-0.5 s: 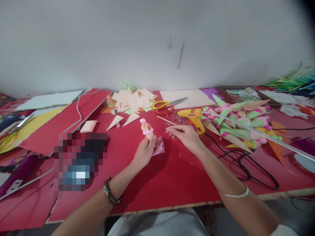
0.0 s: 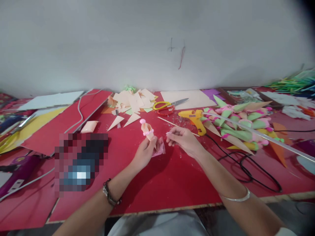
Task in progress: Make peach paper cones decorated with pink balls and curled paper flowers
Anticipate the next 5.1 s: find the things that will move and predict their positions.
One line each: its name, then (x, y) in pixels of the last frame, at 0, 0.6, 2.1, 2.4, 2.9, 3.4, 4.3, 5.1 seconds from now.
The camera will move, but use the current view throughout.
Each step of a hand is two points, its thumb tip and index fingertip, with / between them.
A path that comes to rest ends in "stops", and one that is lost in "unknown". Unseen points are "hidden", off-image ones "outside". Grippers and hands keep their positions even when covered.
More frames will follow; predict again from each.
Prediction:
peach paper cone with pink ball: (149, 134) (150, 134) (160, 139) (161, 139) (160, 140) (161, 141) (148, 132) (150, 132)
small pink paper flower: (168, 134) (167, 130) (169, 128) (167, 132) (162, 135) (161, 137) hidden hidden
left hand: (156, 136)/(159, 147) (158, 136)/(161, 147) (170, 148)/(167, 150) (170, 149)/(168, 150) (171, 150)/(167, 152) (170, 151)/(167, 153) (154, 137)/(155, 138) (156, 137)/(157, 142)
right hand: (167, 134)/(169, 137) (169, 131)/(168, 131) (172, 129)/(171, 126) (168, 132)/(167, 129) (164, 136)/(161, 135) (163, 136)/(163, 136) (162, 149)/(159, 149) (169, 131)/(167, 133)

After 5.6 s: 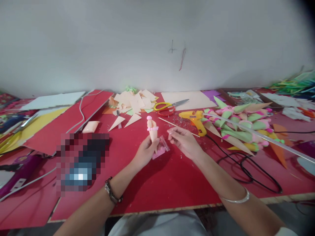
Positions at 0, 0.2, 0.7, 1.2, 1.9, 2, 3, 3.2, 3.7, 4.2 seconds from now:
peach paper cone with pink ball: (153, 132) (153, 132) (153, 132) (153, 132) (153, 132) (154, 132) (159, 135) (160, 135) (162, 136) (163, 137)
left hand: (159, 138)/(160, 143) (159, 137)/(158, 144) (158, 136)/(159, 144) (159, 136)/(158, 145) (160, 137)/(158, 146) (161, 137)/(158, 147) (159, 137)/(160, 154) (159, 137)/(161, 155) (160, 139)/(159, 157) (161, 140)/(159, 159)
right hand: (169, 132)/(168, 133) (170, 132)/(167, 128) (171, 135)/(171, 135) (169, 132)/(165, 130) (170, 131)/(170, 132) (169, 132)/(168, 129) (170, 130)/(168, 127) (167, 133)/(165, 132) (167, 133)/(167, 127) (168, 133)/(165, 122)

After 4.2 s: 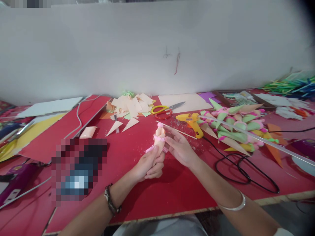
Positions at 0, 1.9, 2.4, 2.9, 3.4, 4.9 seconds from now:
peach paper cone with pink ball: (159, 141) (156, 163) (186, 176) (267, 182) (286, 130) (276, 129)
right hand: (165, 137)/(161, 126) (157, 177)/(147, 154) (186, 190)/(177, 155) (258, 175)/(245, 165) (267, 129)/(273, 126) (257, 137)/(273, 123)

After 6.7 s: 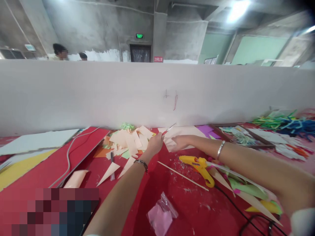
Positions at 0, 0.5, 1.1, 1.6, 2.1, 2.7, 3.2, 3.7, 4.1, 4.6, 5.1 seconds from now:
yellow-handled scissors: (164, 132) (159, 129) (160, 128) (162, 130) hidden hidden (168, 152) stops
large peach paper sheet: (183, 136) (184, 136) (183, 134) (198, 116) (177, 77) (206, 178) outside outside outside outside outside
left hand: (164, 136)/(162, 138) (159, 131)/(160, 134) (158, 130)/(160, 134) (162, 133)/(162, 135) unknown
right hand: (174, 153)/(173, 145) (170, 147)/(169, 144) (174, 143)/(174, 140) (204, 107)/(206, 105) (198, 75)/(193, 76) (263, 159)/(245, 142) outside/(243, 217) outside outside/(206, 197) outside/(192, 208) (208, 235)/(195, 216)

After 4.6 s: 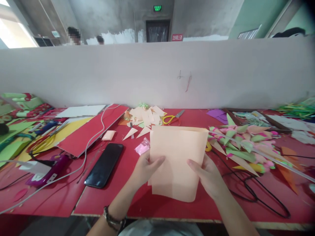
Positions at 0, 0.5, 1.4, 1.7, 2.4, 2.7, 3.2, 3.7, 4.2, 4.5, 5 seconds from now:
large peach paper sheet: (176, 162) (177, 166) (173, 174) (165, 180) (166, 189) (163, 191) (168, 192) (168, 195) (170, 198) (165, 195) (165, 184)
left hand: (165, 156)/(164, 154) (164, 156)/(163, 163) (161, 158)/(157, 168) (161, 159)/(148, 168) (164, 163)/(157, 170) (167, 153)/(155, 165) (156, 150)/(163, 155) (167, 161)/(167, 171) (161, 152)/(160, 167) (162, 153)/(152, 165) (151, 144)/(147, 156)
right hand: (187, 159)/(186, 149) (193, 157)/(187, 154) (196, 153)/(203, 138) (183, 150)/(183, 148) (185, 162)/(192, 173) (186, 153)/(192, 164) (185, 148)/(198, 160) (184, 151)/(186, 159) (185, 150)/(198, 161) (183, 149)/(190, 160) (190, 145)/(195, 152)

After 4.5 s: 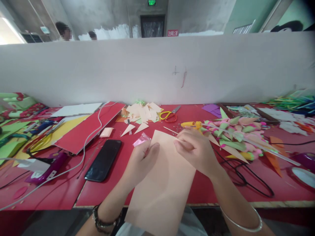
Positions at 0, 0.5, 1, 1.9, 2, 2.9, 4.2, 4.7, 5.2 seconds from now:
large peach paper sheet: (161, 181) (161, 172) (167, 167) (157, 156) (158, 156) (161, 155) (167, 167) (160, 174) (160, 170)
left hand: (158, 144)/(149, 156) (147, 137)/(144, 148) (154, 144)/(157, 141) (144, 138)/(153, 139) (145, 137)/(153, 138) (148, 143)/(159, 140) (162, 139)/(157, 151) (157, 142)/(146, 154) (154, 144)/(143, 155)
right hand: (178, 140)/(184, 149) (184, 136)/(189, 142) (188, 130)/(191, 133) (159, 136)/(147, 130) (158, 136)/(148, 132) (175, 119)/(169, 125) (170, 126)/(176, 136) (167, 136)/(175, 144) (166, 129)/(176, 139)

